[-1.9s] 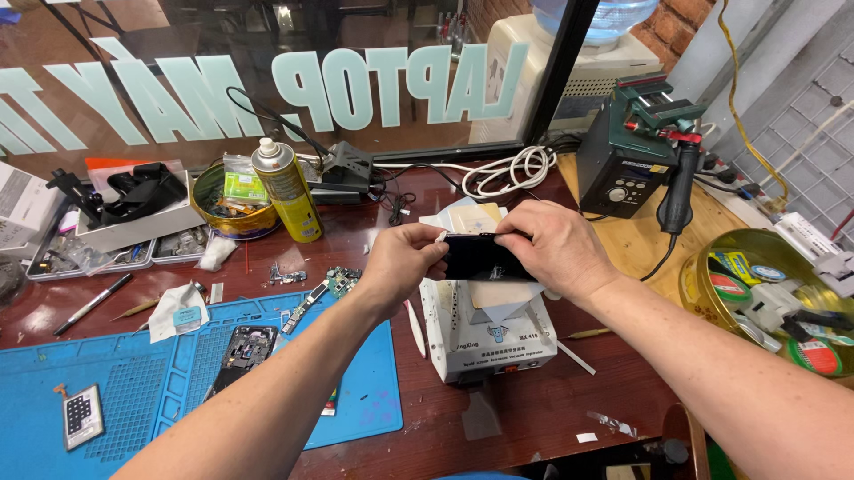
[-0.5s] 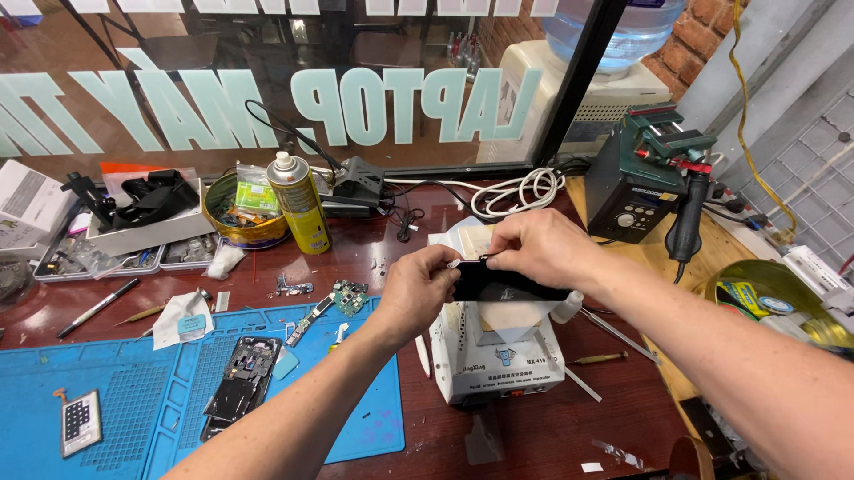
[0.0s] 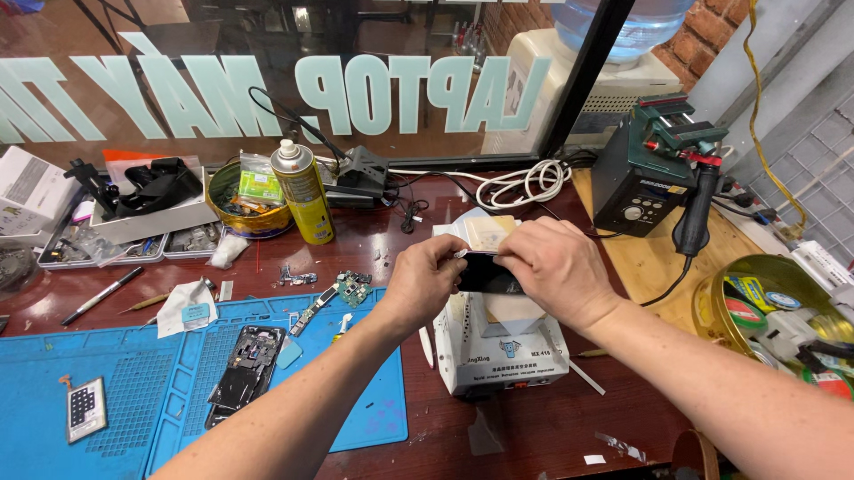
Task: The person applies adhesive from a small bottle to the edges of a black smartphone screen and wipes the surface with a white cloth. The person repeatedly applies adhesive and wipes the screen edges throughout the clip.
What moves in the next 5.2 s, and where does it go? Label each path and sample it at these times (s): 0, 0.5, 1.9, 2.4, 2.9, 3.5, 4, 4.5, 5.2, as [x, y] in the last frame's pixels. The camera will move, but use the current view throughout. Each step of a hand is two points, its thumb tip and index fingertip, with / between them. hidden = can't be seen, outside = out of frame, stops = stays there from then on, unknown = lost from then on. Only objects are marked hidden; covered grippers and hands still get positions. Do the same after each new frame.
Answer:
black smartphone screen: [496, 273] [502, 275] [498, 276] [511, 276] [506, 274] [528, 275] [515, 274] [525, 275] [527, 270]
double-edge razor blade: [491, 251] [485, 247] hidden [497, 253] [505, 251] [514, 249] [516, 248] [518, 248] [581, 201]
right hand: [503, 261]/[509, 257] [488, 255]/[496, 247] [494, 260]/[502, 251] [507, 260]/[518, 251] [511, 261]/[524, 254] [518, 259]/[529, 251] [526, 262]/[534, 256] [523, 255]/[531, 249] [578, 213]/[578, 214]

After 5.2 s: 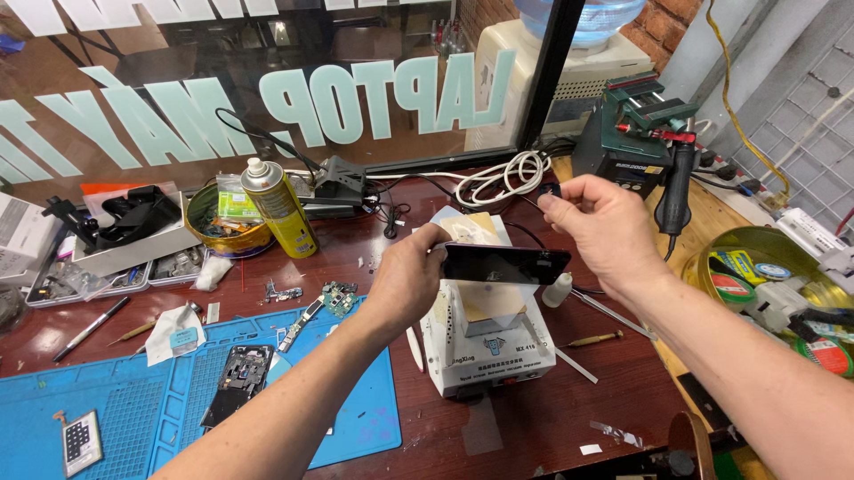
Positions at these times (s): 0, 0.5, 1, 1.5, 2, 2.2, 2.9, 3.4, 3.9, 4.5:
black smartphone screen: [503, 265] [486, 268] stops
double-edge razor blade: [550, 192] [550, 210] [551, 228] [551, 245] [549, 246] [547, 242] hidden hidden hidden hidden
small white cloth: [439, 248] [422, 250] stops
left hand: [442, 249]/[446, 244] [424, 253]/[429, 245] [423, 251]/[429, 242] [425, 255]/[430, 243] [423, 252]/[429, 243] [423, 253]/[429, 243] [422, 254]/[429, 245] [425, 253]/[431, 246] stops
right hand: [548, 204]/[549, 205] [551, 248]/[551, 241] [541, 257]/[541, 249] [562, 251]/[560, 246] [551, 250]/[551, 244] [552, 247]/[552, 240] [549, 250]/[550, 243] [540, 251]/[543, 247] [543, 252]/[543, 245] [535, 248]/[531, 243]

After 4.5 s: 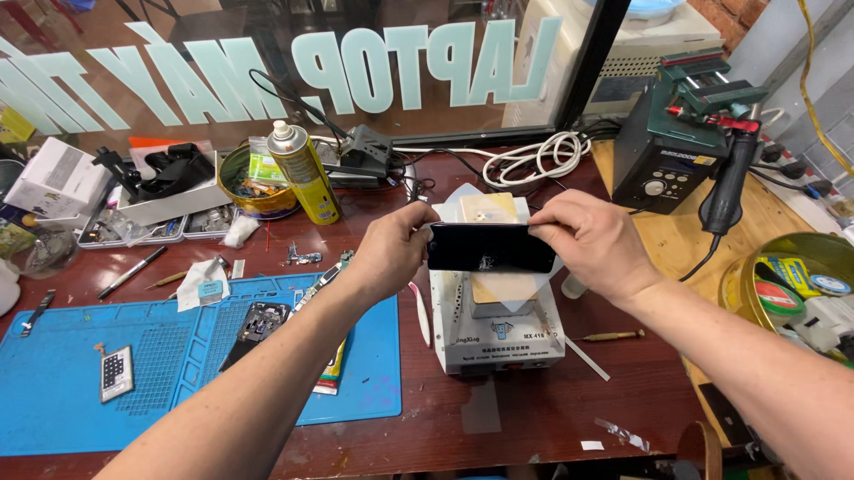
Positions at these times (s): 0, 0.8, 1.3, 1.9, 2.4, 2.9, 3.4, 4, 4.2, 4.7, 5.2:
double-edge razor blade: hidden [532, 212] hidden hidden hidden [505, 218] [499, 217] [491, 215] [490, 216] [487, 217] [496, 215]
right hand: [541, 232]/[538, 226] [540, 223]/[545, 217] [508, 233]/[509, 229] [507, 233]/[513, 229] [504, 233]/[512, 230] [506, 230]/[515, 227] [499, 235]/[512, 232] [492, 226]/[505, 220] [489, 232]/[501, 226] stops

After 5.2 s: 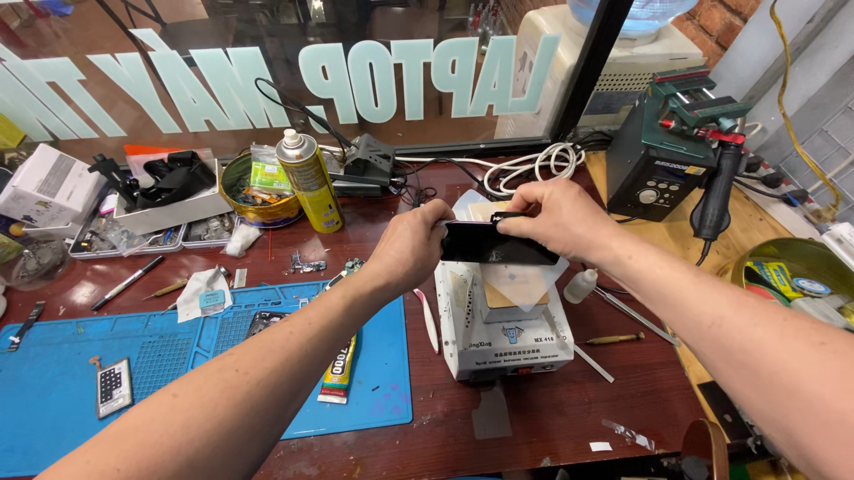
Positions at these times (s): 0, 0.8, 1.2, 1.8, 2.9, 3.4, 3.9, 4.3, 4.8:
black smartphone screen: [500, 244] [500, 235] [492, 234] [492, 234] [490, 230] [493, 230] [498, 238] [490, 238] [503, 233]
double-edge razor blade: [508, 216] [498, 205] [489, 200] [492, 200] [488, 199] [492, 201] [501, 209] stops
small translucent squeeze bottle: [580, 285] [580, 283] [599, 207] [546, 208] [619, 217] [574, 280] stops
right hand: [504, 229]/[509, 222] [576, 295]/[584, 276] [590, 218]/[592, 190] [536, 221]/[538, 197] [619, 212]/[617, 208] [575, 294]/[583, 267] [507, 213]/[508, 201] [501, 220]/[507, 216] [554, 172]/[551, 173]

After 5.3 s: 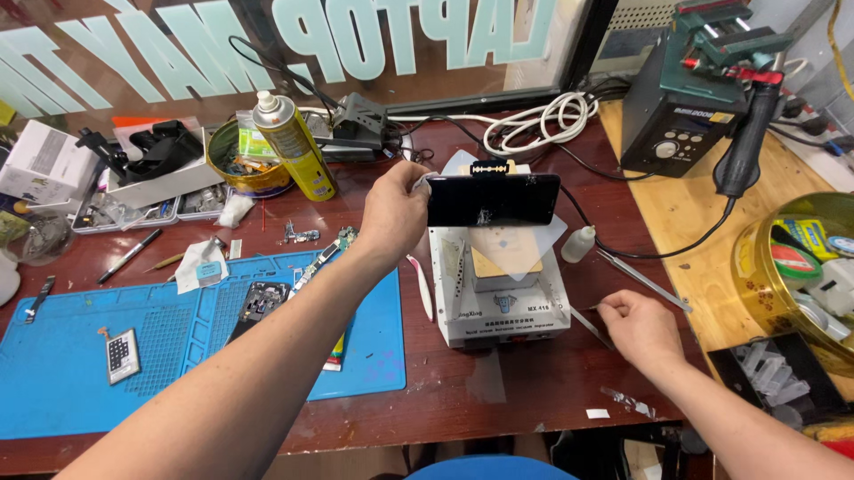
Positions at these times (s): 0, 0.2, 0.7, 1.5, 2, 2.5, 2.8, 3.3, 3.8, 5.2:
clear plastic film strip: [628, 401] [628, 401] [629, 390] [629, 375] [589, 164] [502, 167] [500, 167] [500, 167] [497, 167] hidden
left hand: [426, 183]/[430, 177] [428, 183]/[431, 178] [425, 183]/[429, 179] [426, 183]/[431, 179] [426, 184]/[429, 178] [424, 183]/[428, 175] [423, 183]/[428, 176] [423, 184]/[429, 178] [424, 183]/[430, 177] [473, 178]/[468, 179]
right hand: [603, 306]/[606, 306] [620, 298]/[623, 300] [617, 387]/[621, 369] [627, 357]/[640, 363] [597, 177]/[593, 164] [523, 167]/[522, 163] [519, 166]/[520, 161] [518, 166]/[519, 161] [515, 170]/[517, 164] [520, 190]/[515, 181]

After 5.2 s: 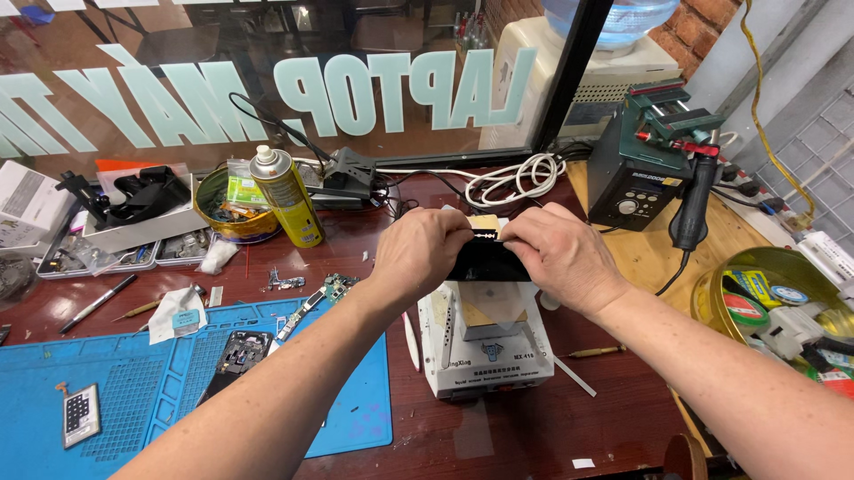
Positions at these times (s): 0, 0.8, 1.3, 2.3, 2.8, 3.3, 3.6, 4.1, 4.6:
black smartphone screen: [486, 261] [483, 262] [480, 263] [481, 262] [478, 262] [473, 268] stops
double-edge razor blade: [484, 235] [476, 227] [475, 228] [473, 228] [472, 231] [469, 242] [472, 240] [470, 243] [461, 215]
small white cloth: hidden hidden hidden hidden hidden hidden [346, 298] [364, 314] [364, 314]
left hand: [468, 232]/[462, 233] [460, 236]/[455, 240] [460, 239]/[455, 243] [462, 239]/[455, 246] [463, 241]/[456, 244] [370, 216]/[373, 217] [358, 266]/[361, 264] [397, 233]/[399, 229] [460, 222]/[462, 225]
right hand: [512, 245]/[507, 237] [494, 235]/[500, 232] [489, 239]/[498, 237] [486, 247]/[492, 238] [482, 248]/[488, 242] [484, 257]/[490, 251] stops

